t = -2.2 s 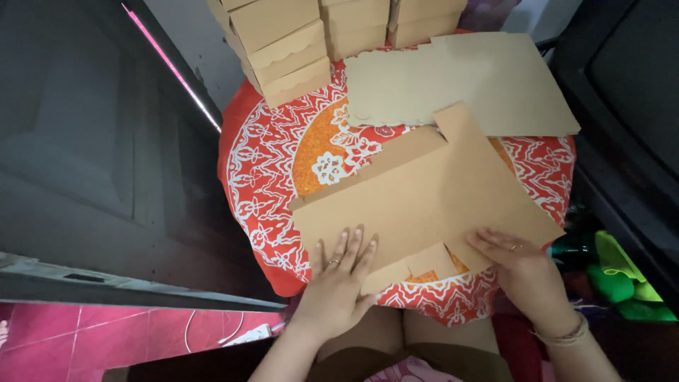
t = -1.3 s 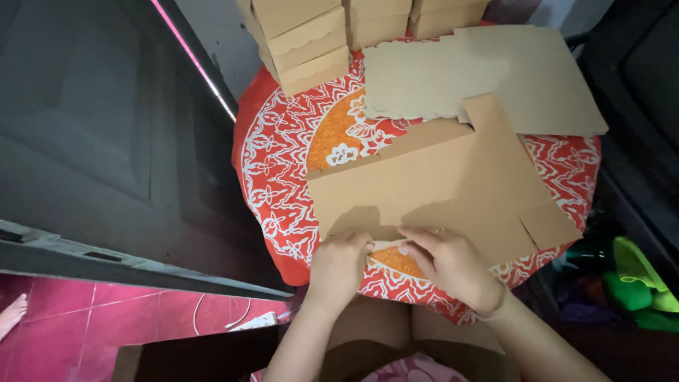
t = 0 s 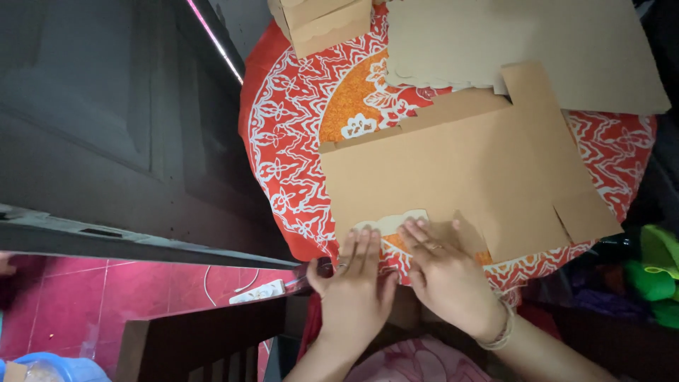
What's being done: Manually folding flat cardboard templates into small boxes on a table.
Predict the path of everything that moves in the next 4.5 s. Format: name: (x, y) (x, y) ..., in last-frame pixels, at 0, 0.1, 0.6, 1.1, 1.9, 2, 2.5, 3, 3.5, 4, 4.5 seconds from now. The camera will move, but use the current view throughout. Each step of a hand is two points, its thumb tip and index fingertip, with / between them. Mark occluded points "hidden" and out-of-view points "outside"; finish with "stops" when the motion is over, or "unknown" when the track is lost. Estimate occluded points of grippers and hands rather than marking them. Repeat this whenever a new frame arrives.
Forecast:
left hand: (395, 271)/(376, 232) (387, 272)/(368, 236) (344, 243)/(348, 236) (361, 269)/(356, 230) (363, 210)/(331, 173) (367, 197)/(324, 159) (335, 160)/(330, 143) (335, 165)/(338, 138) (337, 182)/(345, 149) (344, 183)/(358, 147) (352, 179)/(342, 149)
right hand: (416, 266)/(402, 229) (423, 262)/(412, 227) (412, 262)/(403, 227) (387, 265)/(370, 231) (382, 203)/(383, 169) (375, 181)/(379, 146) (370, 150)/(366, 125) (378, 158)/(376, 155) (380, 165)/(365, 150) (371, 172)/(368, 152) (410, 181)/(404, 143)

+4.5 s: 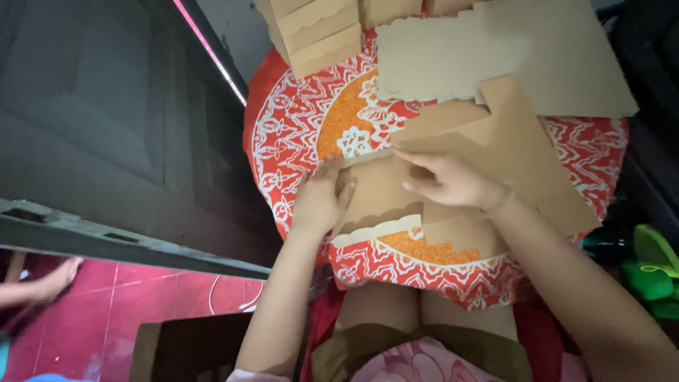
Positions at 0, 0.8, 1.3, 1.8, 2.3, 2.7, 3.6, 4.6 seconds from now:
brown die-cut cardboard box template: (463, 178) (463, 183) (462, 184) (461, 182) (461, 184) (458, 183) (432, 190) (432, 186)
left hand: (350, 187)/(340, 160) (433, 250)/(433, 222) (434, 250)/(432, 225) (465, 268)/(441, 222) (476, 273)/(453, 221) (494, 268)/(475, 216) (459, 296)/(457, 235) (446, 223)/(449, 201)
right hand: (402, 185)/(395, 151) (462, 260)/(451, 213) (455, 257)/(449, 233) (483, 274)/(467, 216) (520, 265)/(511, 206) (554, 255)/(551, 200) (514, 235)/(511, 227) (512, 267)/(514, 228)

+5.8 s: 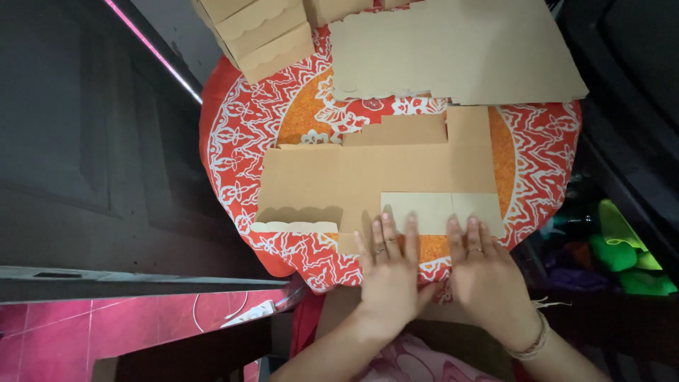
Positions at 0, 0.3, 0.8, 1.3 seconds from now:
left hand: (440, 287)/(414, 217) (387, 278)/(377, 219) (380, 277)/(372, 227) (374, 233)/(369, 214)
right hand: (457, 263)/(453, 222) (456, 266)/(459, 220) (452, 215)/(456, 216) (452, 205)/(468, 191)

